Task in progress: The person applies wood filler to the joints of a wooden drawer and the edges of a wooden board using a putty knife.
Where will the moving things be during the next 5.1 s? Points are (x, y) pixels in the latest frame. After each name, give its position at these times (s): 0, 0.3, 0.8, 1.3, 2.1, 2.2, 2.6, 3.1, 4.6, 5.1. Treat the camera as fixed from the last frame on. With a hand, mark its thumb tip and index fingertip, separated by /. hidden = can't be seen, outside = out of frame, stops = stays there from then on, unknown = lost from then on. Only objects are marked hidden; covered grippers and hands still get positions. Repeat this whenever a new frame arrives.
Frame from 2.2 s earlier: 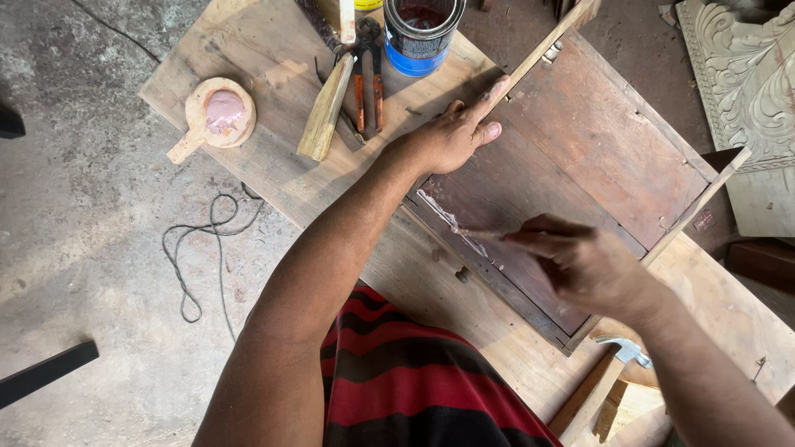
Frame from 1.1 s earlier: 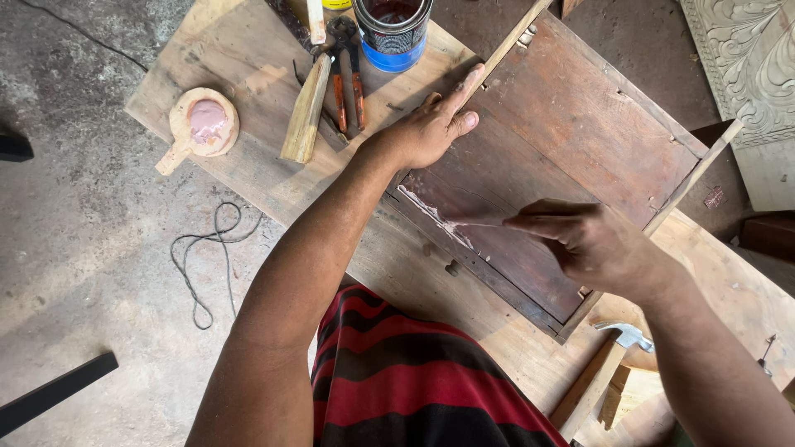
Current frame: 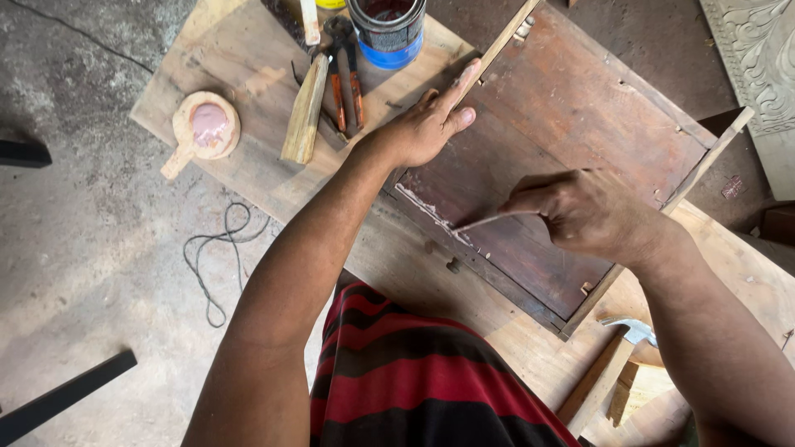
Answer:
putty knife: (499, 216) (490, 209) (469, 195) (443, 176) (440, 176) (456, 181) (436, 174) (439, 187) (776, 101) (759, 312)
wooden drawer: (556, 164) (556, 164) (556, 164) (556, 164) (556, 164) (556, 164) (556, 164) (556, 164) (556, 164) (515, 202)
left hand: (471, 113)/(471, 68) (473, 112)/(473, 66) (477, 110)/(479, 62) (476, 108)/(476, 56) (475, 107)/(475, 57) (475, 108)/(475, 57) (476, 109)/(477, 60) (474, 111)/(473, 62) (391, 237)/(368, 186) (395, 183)/(385, 114)
right hand: (557, 221)/(496, 218) (542, 207)/(475, 211) (519, 194)/(472, 196) (495, 182)/(445, 171) (498, 176)/(439, 171) (520, 173)/(455, 181) (495, 173)/(438, 169) (493, 170)/(436, 182) (772, 115)/(769, 117) (757, 319)/(752, 316)

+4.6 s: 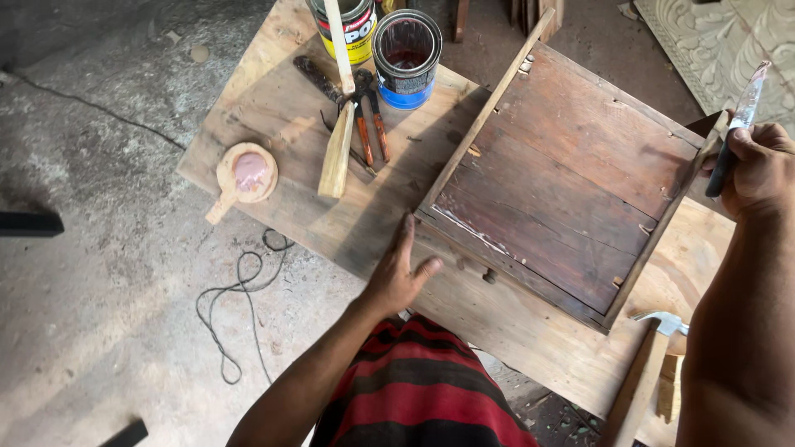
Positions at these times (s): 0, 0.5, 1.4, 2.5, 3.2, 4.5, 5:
putty knife: (738, 128) (761, 302) (464, 145) (460, 140) (471, 135) (473, 145) (452, 177)
wooden drawer: (565, 184) (548, 219) (497, 195) (476, 180) stops
left hand: (434, 259)/(407, 214) (435, 209)/(419, 151) (414, 108)/(423, 95) (416, 114)/(424, 104) (407, 130)/(420, 121) (415, 111)/(426, 101) (413, 112)/(423, 102)
right hand: (736, 139)/(735, 140) (760, 308)/(756, 305) (479, 166)/(464, 142) (482, 149)/(459, 131) (488, 159)/(473, 137) (495, 159)/(473, 139) (467, 205)/(449, 175)

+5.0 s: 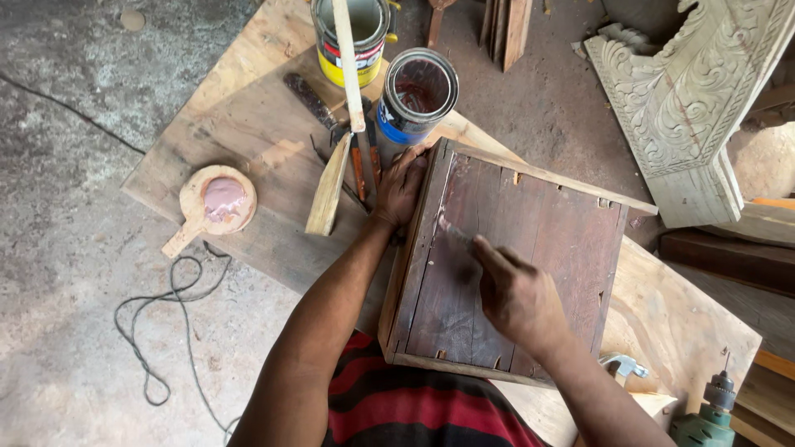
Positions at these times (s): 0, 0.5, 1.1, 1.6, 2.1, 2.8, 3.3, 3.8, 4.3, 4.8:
putty knife: (473, 245) (472, 264) (467, 259) (477, 256) (474, 267) (465, 279) (462, 262) (490, 256) (519, 257) (543, 275)
right hand: (489, 275)/(471, 243) (498, 285)/(474, 259) (492, 292)/(466, 258) (503, 281)/(477, 261) (490, 289)/(471, 270) (479, 303)/(466, 284) (452, 275)/(448, 268) (479, 272)/(471, 266) (515, 275)/(516, 276) (551, 298)/(540, 275)

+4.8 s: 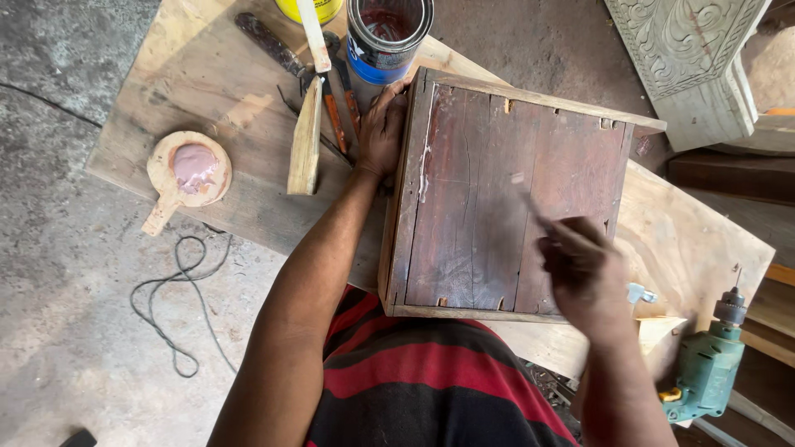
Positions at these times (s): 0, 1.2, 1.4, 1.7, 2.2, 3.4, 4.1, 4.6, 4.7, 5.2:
putty knife: (542, 221) (464, 225) (458, 217) (456, 206) (447, 240) (453, 229) (447, 222) (457, 223) (456, 236) (487, 254)
left hand: (399, 96)/(408, 79) (398, 93)/(407, 78) (399, 91)/(405, 75) (399, 92)/(407, 75) (395, 93)/(404, 75) (394, 94)/(401, 76) (395, 97)/(405, 79) (394, 96)/(402, 76) (403, 99)/(409, 73) (454, 105)/(462, 85)
right hand: (551, 245)/(539, 221) (494, 243)/(461, 229) (471, 244)/(456, 220) (476, 229)/(458, 207) (470, 275)/(448, 248) (480, 250)/(457, 234) (472, 247)/(447, 227) (481, 242)/(455, 218) (488, 255)/(463, 230) (532, 249)/(527, 237)

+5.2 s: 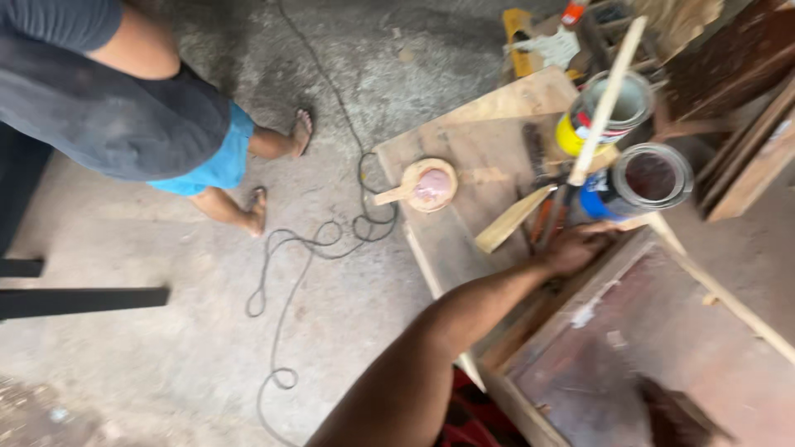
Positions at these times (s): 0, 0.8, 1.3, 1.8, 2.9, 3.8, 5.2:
putty knife: (603, 352) (624, 407) (434, 234) (418, 211) (581, 365) (613, 393) (590, 342)
wooden drawer: (658, 366) (658, 366) (658, 366) (658, 366) (658, 366) (570, 320) (562, 326)
round wooden paddle with pink filler: (429, 185) (429, 185) (406, 190) (398, 189) (393, 164) stops
left hand: (614, 237)/(628, 227) (373, 262)/(377, 252) (372, 224)/(365, 205) (368, 218)/(361, 211) unknown
right hand: (639, 382)/(639, 369) (623, 397)/(621, 372) (448, 266)/(438, 231) (417, 225)/(408, 210) (573, 388)/(581, 356) (606, 431)/(615, 389) (584, 379)/(598, 335)

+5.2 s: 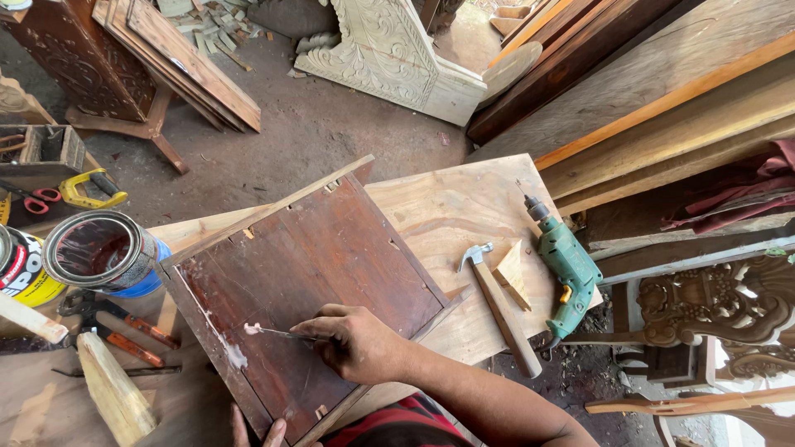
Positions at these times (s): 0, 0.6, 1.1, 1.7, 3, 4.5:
putty knife: (299, 337) (285, 337) (302, 370) (290, 371) (294, 354) (302, 393)
wooden drawer: (311, 304) (328, 275) (318, 275) stops
left hand: (296, 428)/(256, 405) (331, 420)/(294, 404) (322, 432)/(292, 410) outside (315, 436)/(258, 416) (309, 441)/(251, 420)
right hand: (331, 349)/(293, 330) (315, 346)/(283, 334) (320, 377)/(301, 373) (317, 374)/(294, 368) (313, 355)/(295, 358) (328, 395)/(303, 397)

